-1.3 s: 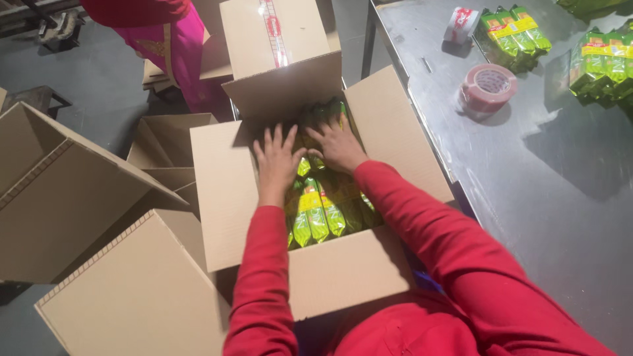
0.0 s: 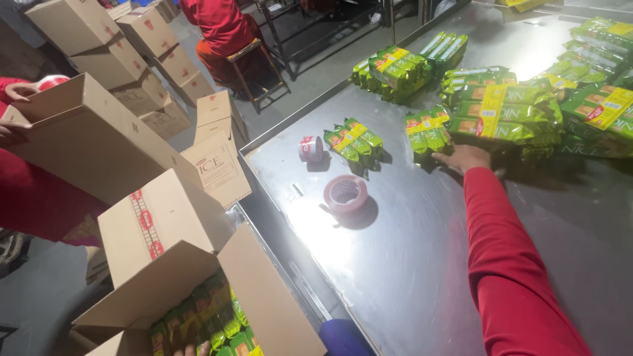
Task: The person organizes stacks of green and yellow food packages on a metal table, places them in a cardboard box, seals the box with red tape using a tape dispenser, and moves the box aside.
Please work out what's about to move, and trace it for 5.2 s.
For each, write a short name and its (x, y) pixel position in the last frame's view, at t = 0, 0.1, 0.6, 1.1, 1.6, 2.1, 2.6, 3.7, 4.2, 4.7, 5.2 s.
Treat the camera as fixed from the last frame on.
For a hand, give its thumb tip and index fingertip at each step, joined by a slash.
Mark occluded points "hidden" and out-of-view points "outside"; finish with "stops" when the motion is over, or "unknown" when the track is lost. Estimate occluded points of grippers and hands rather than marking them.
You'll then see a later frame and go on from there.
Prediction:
green and yellow biscuit bundle: (427, 133) (425, 134) (440, 255) (444, 329) (444, 346) outside outside outside stops
green and yellow biscuit bundle: (490, 133) (488, 132) (499, 227) (476, 282) outside outside outside outside stops
green and yellow biscuit bundle: (490, 104) (485, 105) (467, 183) (448, 239) (495, 261) (495, 261) (495, 261) (427, 340) (431, 316) (275, 346) outside
green and yellow biscuit bundle: (534, 129) (531, 127) (543, 227) (624, 320) (624, 320) (624, 320) (624, 320) (629, 309) (510, 347) (380, 345) (189, 338)
left hand: (214, 323)/(195, 319) (218, 322)/(200, 310) (311, 318)/(306, 292) outside/(447, 355) outside outside/(406, 326) outside outside (423, 353)/(412, 333) outside outside
right hand: (432, 156)/(446, 131) (433, 163)/(444, 135) (474, 295)/(471, 260) (449, 310)/(457, 260) outside outside outside (575, 306)/(632, 285) outside/(535, 325) outside (184, 347)/(170, 316)

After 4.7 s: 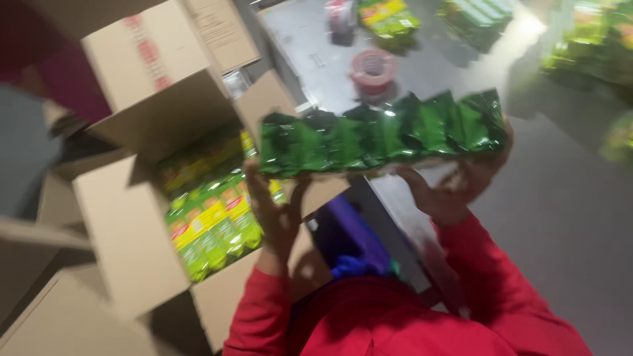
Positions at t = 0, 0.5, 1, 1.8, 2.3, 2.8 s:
open cardboard box: (213, 203) (213, 203) (213, 203) (215, 185) (215, 182) (224, 189)
green and yellow biscuit bundle: (321, 143) (174, 169) (158, 185) (158, 185) hidden hidden
green and yellow biscuit bundle: (440, 129) (223, 145) (228, 147) (234, 154) hidden hidden
left hand: (307, 180)/(257, 157) (181, 195)/(138, 174) (217, 325)/(216, 319) (239, 278)/(235, 273) (203, 179)/(191, 158) (215, 189)/(203, 166)
right hand: (391, 168)/(456, 137) (217, 153)/(204, 122) (215, 153)/(218, 129) (202, 174)/(197, 158) (221, 151)/(219, 132) (239, 234)/(228, 193)

